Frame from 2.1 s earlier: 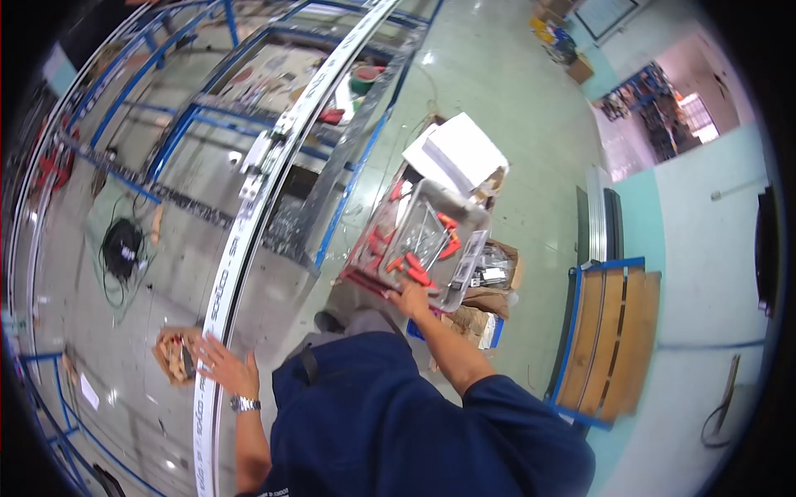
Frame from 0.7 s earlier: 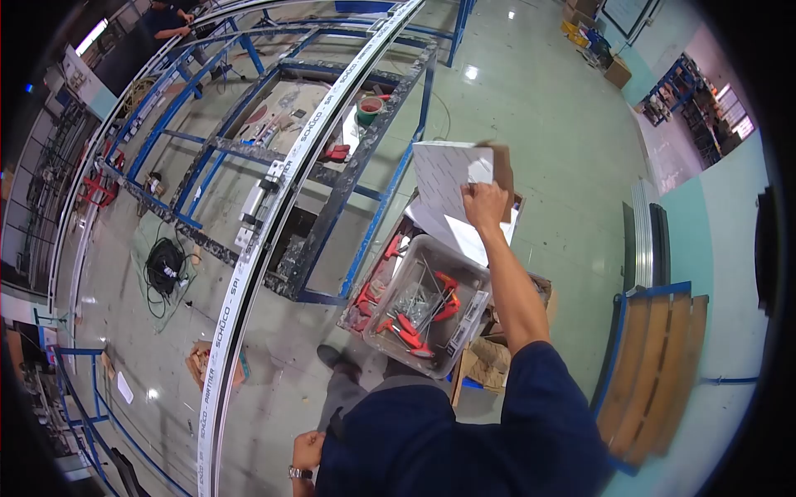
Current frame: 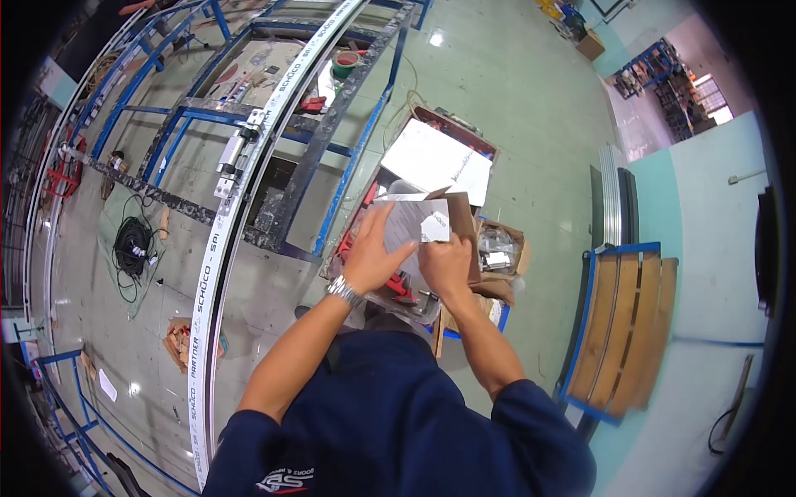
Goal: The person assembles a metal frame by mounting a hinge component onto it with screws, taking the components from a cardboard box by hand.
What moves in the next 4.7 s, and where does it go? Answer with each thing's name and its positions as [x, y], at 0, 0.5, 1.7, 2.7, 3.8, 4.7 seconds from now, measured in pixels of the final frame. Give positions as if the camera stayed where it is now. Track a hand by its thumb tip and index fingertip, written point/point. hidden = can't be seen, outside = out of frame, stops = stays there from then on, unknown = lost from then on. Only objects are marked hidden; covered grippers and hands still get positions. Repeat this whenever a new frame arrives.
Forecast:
white cardboard box: [420, 232] [448, 250] [453, 252] [413, 260] [443, 248] [442, 251]
left hand: [409, 247]/[389, 204] [424, 239]/[426, 211] [432, 244]/[437, 217] [399, 246]/[401, 219] [421, 233]/[423, 212] [421, 228]/[422, 213]
right hand: [426, 246]/[432, 250] [431, 303]/[440, 293] [441, 289]/[440, 286] [460, 274]/[454, 278] [426, 301]/[430, 287] [441, 294]/[436, 272]

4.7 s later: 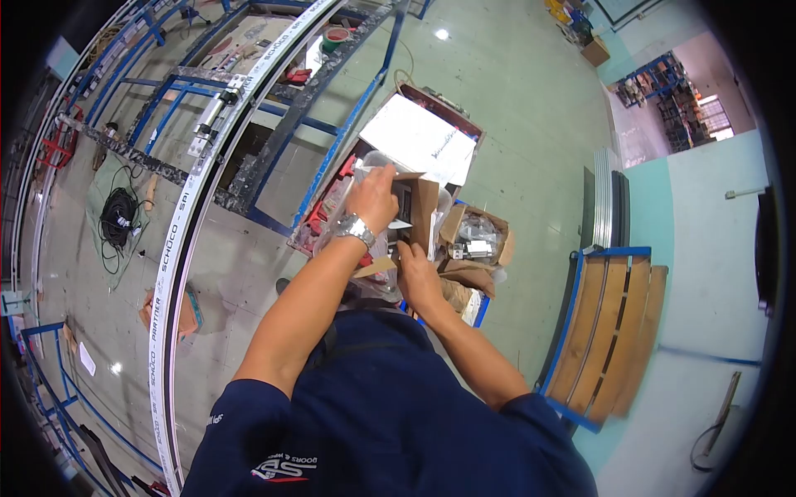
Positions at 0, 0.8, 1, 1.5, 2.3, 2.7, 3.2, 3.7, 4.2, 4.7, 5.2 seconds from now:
left hand: [386, 193]/[388, 177] [391, 189]/[392, 175] [391, 188]/[392, 174] [391, 186]/[392, 173] [382, 188]/[387, 164] [381, 184]/[387, 167] [383, 184]/[387, 169] [379, 263]/[392, 238] [378, 265]/[383, 240] [381, 268]/[383, 242] [386, 258]/[362, 231]
right hand: [405, 266]/[402, 242] [400, 287]/[414, 249] [400, 285]/[413, 247] [408, 279]/[415, 247] [415, 254]/[419, 235] [409, 262]/[406, 244] [395, 271]/[401, 252] [384, 268]/[390, 245] [399, 274]/[402, 249] [393, 277]/[394, 254] [404, 251]/[416, 233]

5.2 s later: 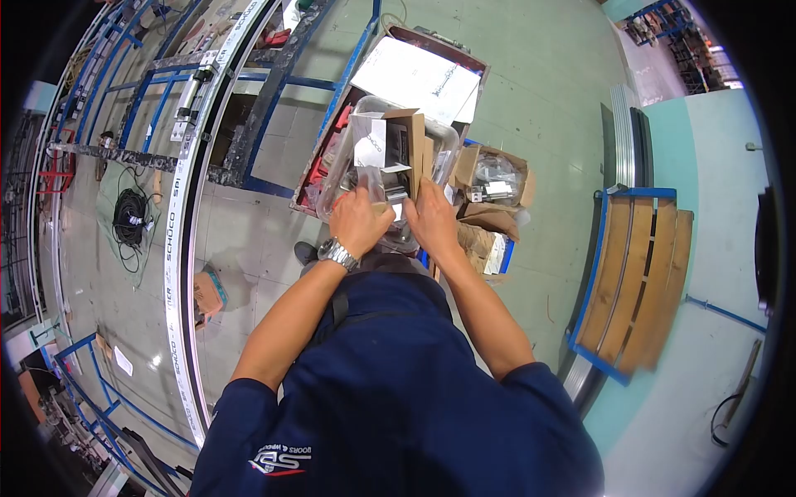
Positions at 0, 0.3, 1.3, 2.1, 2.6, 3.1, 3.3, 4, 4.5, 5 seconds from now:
white cardboard box: [391, 157] [382, 162] [398, 146] [408, 138] [409, 138] [366, 122] [349, 127] [412, 67] [394, 71] [394, 71]
silver metal hinge: hidden hidden hidden hidden [397, 151] [419, 160] [441, 173] [415, 210] [373, 196] [352, 215]
left hand: [390, 209]/[362, 182] [383, 210]/[367, 192] [392, 199]/[372, 165] [391, 183]/[375, 156] [360, 166]/[384, 173] [311, 149]/[338, 145] [291, 150]/[323, 146] [379, 74]/[345, 88] [382, 231]/[361, 170] [349, 211]/[344, 191]
right hand: [410, 199]/[421, 178] [403, 203]/[403, 192] [410, 187]/[423, 174] [406, 180]/[404, 173] [390, 163]/[395, 154] [490, 165]/[494, 140] [507, 174]/[509, 153] [429, 219]/[437, 208] [379, 187]/[388, 176] [357, 143]/[367, 137]

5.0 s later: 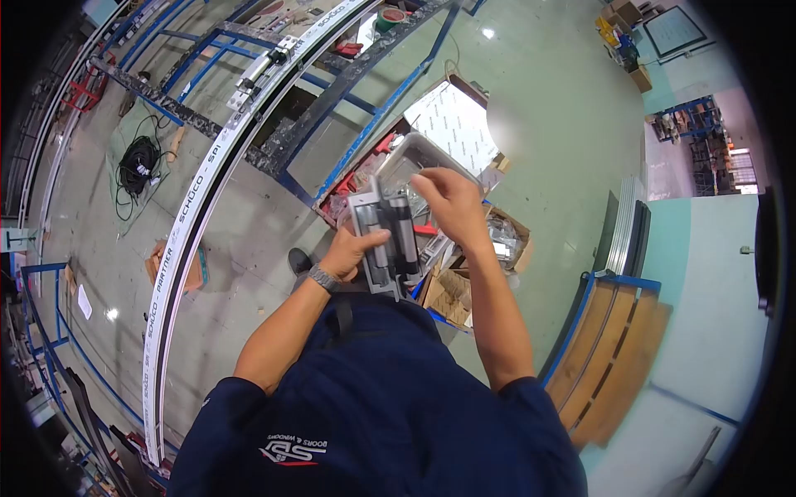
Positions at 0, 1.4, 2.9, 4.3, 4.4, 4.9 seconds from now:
silver metal hinge: [386, 239] [182, 431] [127, 443] [106, 400] [108, 404] [120, 408]
red tool cart: [408, 176] [343, 251] [147, 410] stops
left hand: [386, 233]/[383, 214] [173, 438]/[173, 424] [116, 443]/[119, 432] [109, 420]/[110, 407] [109, 423]/[111, 407] [119, 422]/[123, 410]
right hand: [418, 177]/[423, 174] [331, 265]/[338, 242] [139, 401]/[142, 393] [95, 379]/[101, 381] [97, 382]/[103, 383] [106, 386]/[119, 385]

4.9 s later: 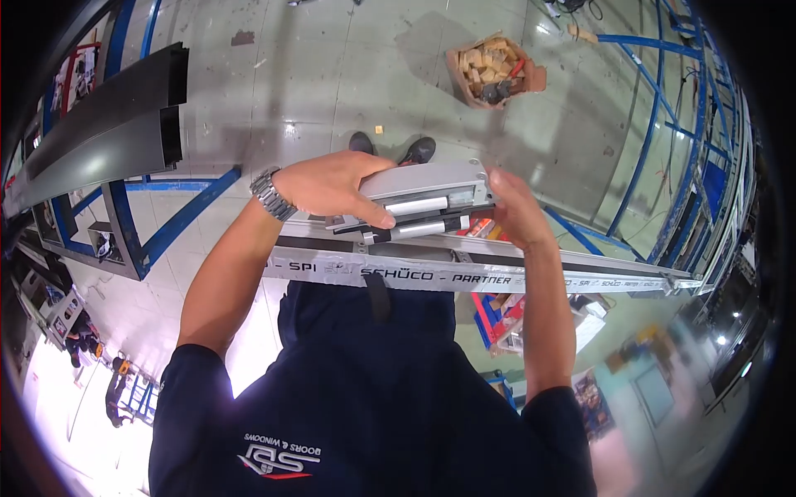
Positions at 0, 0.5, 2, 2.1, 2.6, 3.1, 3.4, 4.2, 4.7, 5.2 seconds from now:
silver metal hinge: [420, 203] [438, 219] [430, 227] [427, 226] [415, 221] [413, 227] [403, 226] [404, 233] stops
left hand: [391, 227]/[394, 191] [408, 236]/[405, 209] [415, 235]/[397, 220] [414, 236]/[397, 220] [410, 229]/[402, 213] [403, 251]/[399, 224] [387, 254]/[394, 215] [371, 262]/[385, 230] [375, 262]/[389, 234] [379, 266]/[389, 235]
right hand: [490, 171]/[465, 174] [477, 222]/[472, 210] [457, 225]/[456, 217] [454, 222]/[454, 211] [444, 234]/[444, 218] [430, 251]/[439, 234] [428, 254]/[439, 237] [423, 264]/[431, 234] [420, 260]/[433, 228] [410, 265]/[426, 231]

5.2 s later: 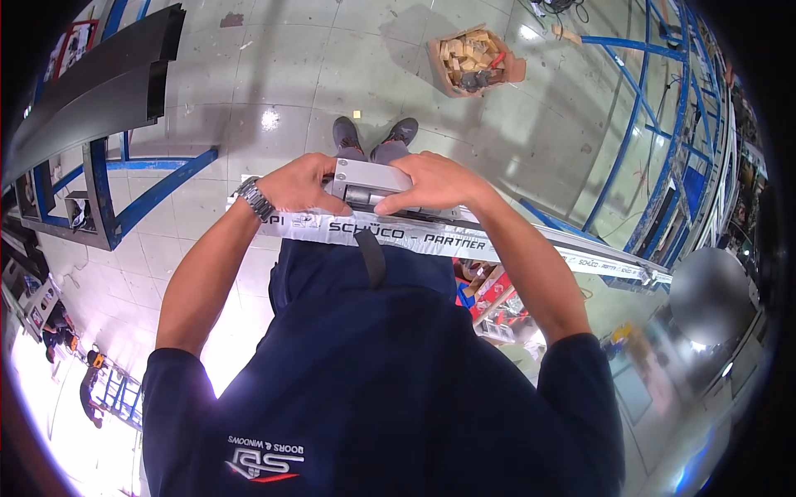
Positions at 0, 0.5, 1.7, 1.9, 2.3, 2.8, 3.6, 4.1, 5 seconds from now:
silver metal hinge: [371, 186] [369, 186] [392, 180] [391, 181] [386, 182] [383, 179] [373, 179] [374, 177] [371, 183]
left hand: [348, 217]/[360, 190] [348, 213]/[357, 189] [355, 199]/[360, 170] [343, 194]/[339, 164] [336, 189]/[337, 162] [338, 190]/[340, 165] [337, 190]/[333, 162] [346, 192]/[334, 160] [345, 197]/[340, 167]
right hand: [380, 216]/[397, 189] [380, 215]/[400, 187] [382, 187]/[390, 180] [382, 188]/[390, 179] [379, 176]/[382, 175] [382, 184]/[387, 176] [386, 200]/[389, 172] [383, 199]/[389, 172] [384, 210]/[399, 169]

